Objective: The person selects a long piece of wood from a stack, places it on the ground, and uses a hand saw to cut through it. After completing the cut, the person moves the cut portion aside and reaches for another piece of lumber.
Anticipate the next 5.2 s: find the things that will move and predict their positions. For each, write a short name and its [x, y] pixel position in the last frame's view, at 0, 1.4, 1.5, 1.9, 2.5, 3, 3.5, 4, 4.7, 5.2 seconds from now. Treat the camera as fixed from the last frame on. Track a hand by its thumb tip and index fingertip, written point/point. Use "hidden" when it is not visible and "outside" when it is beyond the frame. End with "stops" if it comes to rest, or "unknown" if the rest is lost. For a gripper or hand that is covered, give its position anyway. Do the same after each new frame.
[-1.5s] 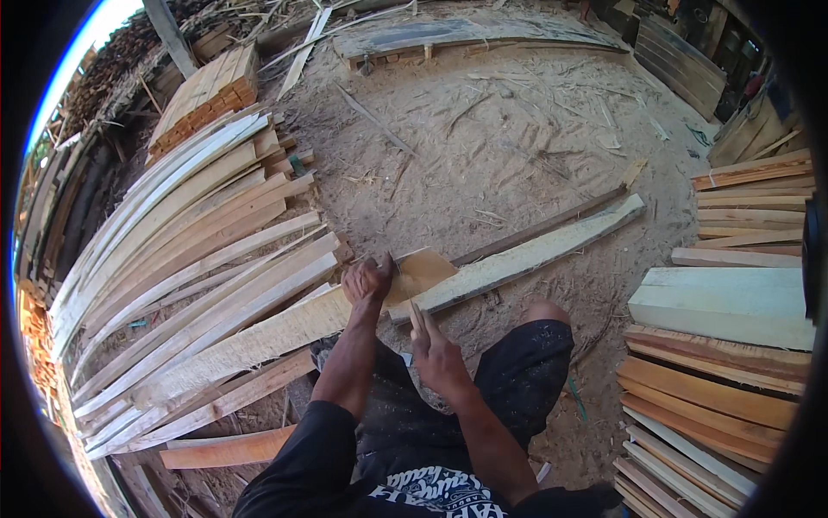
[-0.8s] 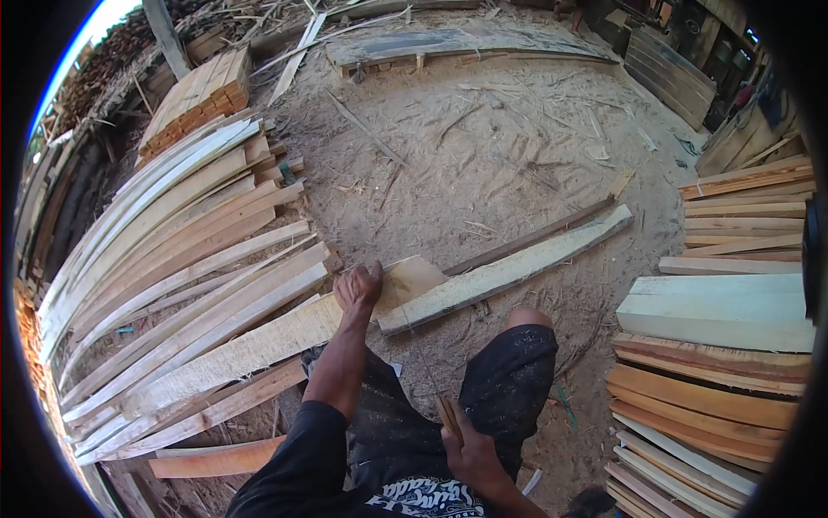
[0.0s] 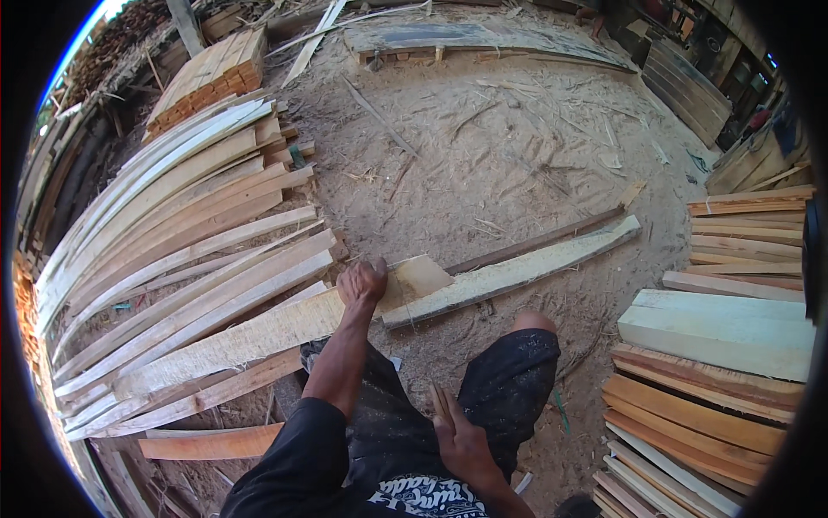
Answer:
pale wooden plank: [269, 334] [258, 347] [260, 342] [252, 369] [264, 375] [319, 402] [114, 285] [240, 430] [210, 416] [210, 416]
hand saw: [426, 365] [418, 351] [433, 386] [497, 276] [580, 367] [576, 374] stops
left hand: [381, 258]/[367, 275] [374, 262]/[364, 279] [372, 262]/[363, 278] [394, 288]/[377, 306] [217, 379]/[215, 397] [224, 398]/[233, 381] unknown
right hand: [438, 419]/[448, 390] [433, 407]/[442, 382] [445, 444]/[455, 418] [508, 381]/[511, 359] [550, 388]/[557, 384] [423, 369]/[459, 353] [375, 380]/[385, 325] [579, 288]/[558, 271] [422, 388]/[413, 384] [534, 432]/[519, 430]

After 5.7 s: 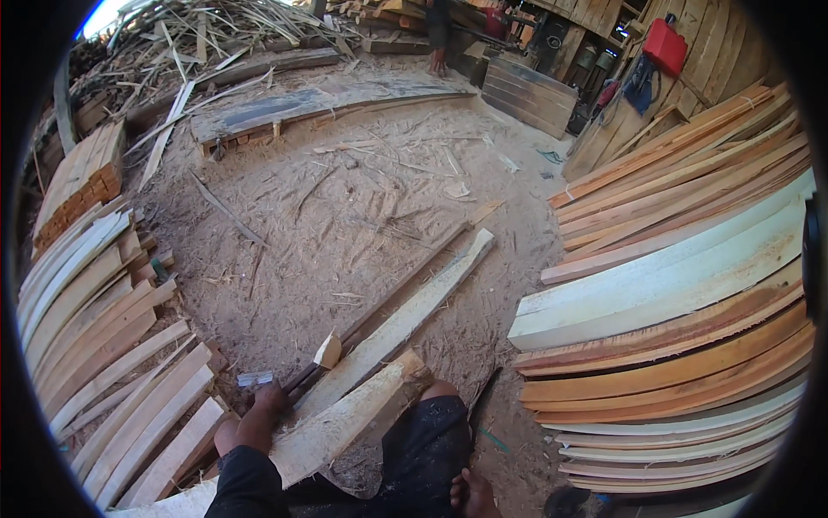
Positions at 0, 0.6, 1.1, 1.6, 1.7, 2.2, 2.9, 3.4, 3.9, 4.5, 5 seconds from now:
pale wooden plank: [304, 451] [304, 451] [304, 451] [304, 451] [304, 451] [262, 452] [273, 453] [216, 429] stops
hand saw: [483, 404] [483, 404] [483, 404] [483, 404] [483, 404] [483, 404] [477, 410] [505, 402] [309, 432] [316, 433] [278, 391]
dark wooden measuring stick: [386, 302] [338, 232] hidden [178, 509] [178, 512] [203, 501] [218, 491] [201, 485] stops
left hand: [286, 398]/[275, 383] [234, 410]/[223, 400] unknown
right hand: [466, 470]/[455, 476] [368, 449]/[365, 438] [263, 514]/[232, 481] [303, 484]/[275, 459] [306, 483]/[277, 459] [345, 422]/[342, 404] [453, 464]/[469, 461] [486, 439]/[495, 429] [336, 457]/[334, 431] [347, 461]/[345, 435] [303, 415]/[304, 397]

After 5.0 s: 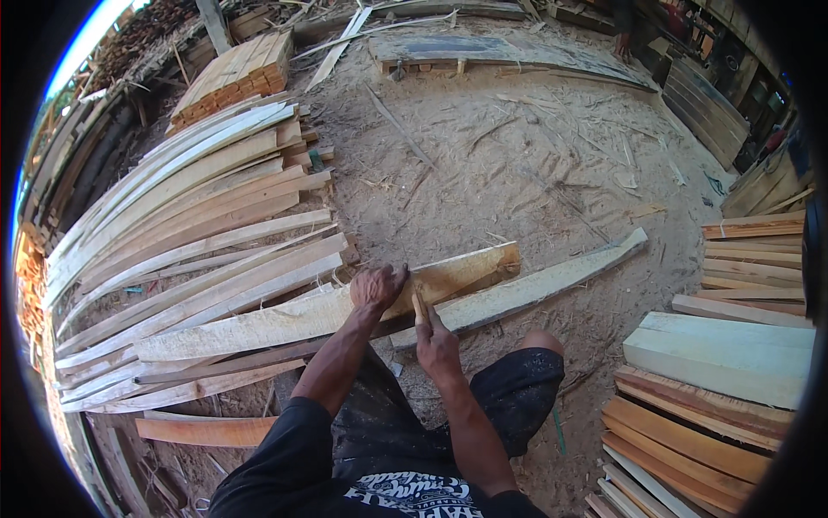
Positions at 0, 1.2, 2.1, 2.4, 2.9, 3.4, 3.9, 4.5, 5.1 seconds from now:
hand saw: [415, 293] [436, 381] [426, 359] [402, 280] [409, 286] [404, 284] [408, 290] [419, 357] [431, 382]
left hand: [404, 270]/[386, 280] [377, 338]/[372, 325] [403, 263]/[388, 277] [398, 261]/[383, 276] [396, 256]/[382, 272] [397, 258]/[384, 274] [396, 253]/[383, 269] stops
right hand: [425, 326]/[432, 310] [446, 428]/[457, 407] [432, 431]/[447, 395] [410, 346]/[417, 302] [415, 353]/[420, 308] [416, 353]/[422, 307] [419, 357]/[421, 313] [429, 430]/[431, 382] [442, 458]/[448, 416]

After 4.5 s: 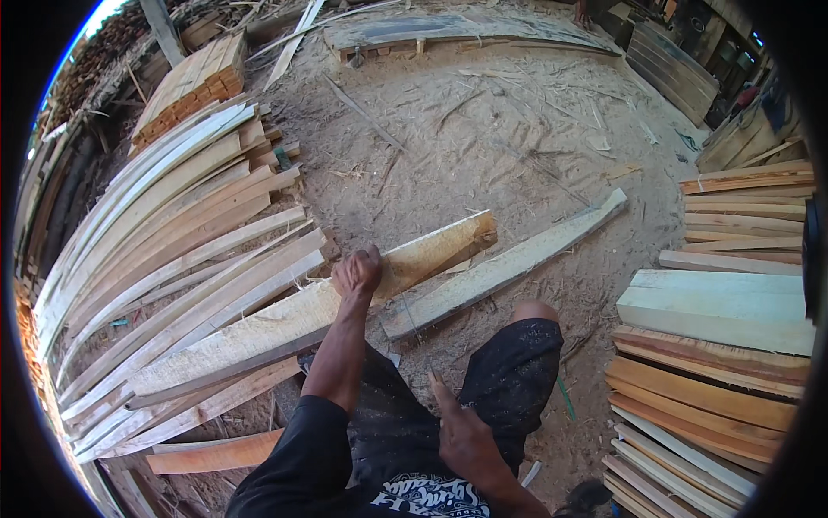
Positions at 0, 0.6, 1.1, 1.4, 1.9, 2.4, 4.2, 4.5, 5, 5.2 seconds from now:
pale wooden plank: [308, 310] [311, 308] [309, 309] [308, 311] [305, 313] [306, 310] [278, 385] [250, 326] [105, 132] [153, 144]
hand saw: [422, 347] [438, 371] [441, 377] [408, 312] [409, 316] [412, 316] hidden hidden hidden hidden
left hand: [374, 247]/[365, 265] [373, 243]/[364, 261] [374, 244]/[365, 261] [371, 245]/[364, 262] [371, 247]/[363, 263] [371, 243]/[365, 259] [273, 388]/[280, 383] [409, 392]/[399, 371] [236, 265]/[247, 247] [299, 345]/[315, 342]
right hand: [443, 419]/[438, 371] [462, 446]/[462, 403] [462, 452]/[461, 407] [429, 378]/[425, 333] [432, 382]/[427, 340] [436, 383]/[429, 338] [451, 387]/[458, 363] [509, 331]/[511, 330] [281, 91]/[293, 95] [304, 199]/[310, 193]

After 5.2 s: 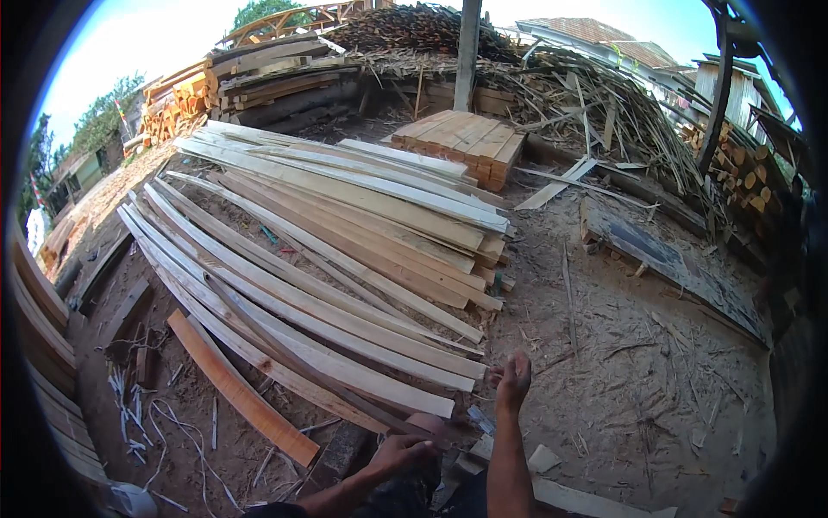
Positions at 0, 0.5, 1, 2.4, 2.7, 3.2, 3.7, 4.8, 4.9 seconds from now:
long wood offcut: [481, 449] [481, 449] [499, 457] hidden hidden outside hidden hidden hidden
left hand: [430, 442]/[435, 445] [409, 461]/[408, 468] [408, 465]/[404, 469] [427, 470]/[422, 469] [426, 466]/[423, 465] [416, 455]/[414, 462] [414, 350]/[403, 346] [419, 339]/[404, 330] [419, 342]/[404, 333]
right hand: [515, 359]/[517, 354] [494, 478]/[522, 470] [505, 477]/[525, 453] outside [625, 487]/[620, 485] [573, 107]/[573, 83] [486, 474]/[486, 472] [491, 214]/[497, 208] [492, 216]/[499, 208]

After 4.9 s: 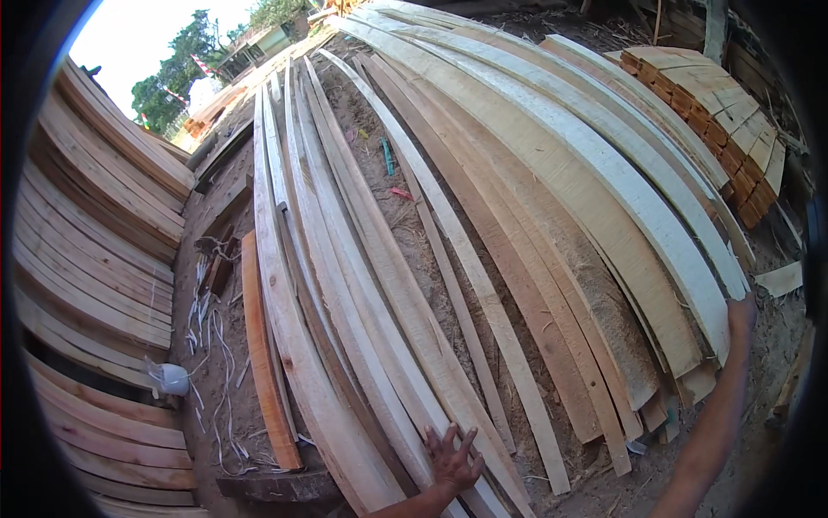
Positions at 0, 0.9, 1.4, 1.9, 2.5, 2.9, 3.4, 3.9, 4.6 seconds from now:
bark-edged plank with slanted end: [615, 129] [612, 118] [405, 427] [348, 505] outside hidden hidden [288, 496] outside
left hand: [480, 457]/[473, 433] [482, 459]/[479, 434] [409, 445]/[445, 436] [365, 509]/[387, 511] [338, 497]/outside unknown
right hand: [732, 296]/[747, 289] [768, 335]/[769, 326] outside outside unknown

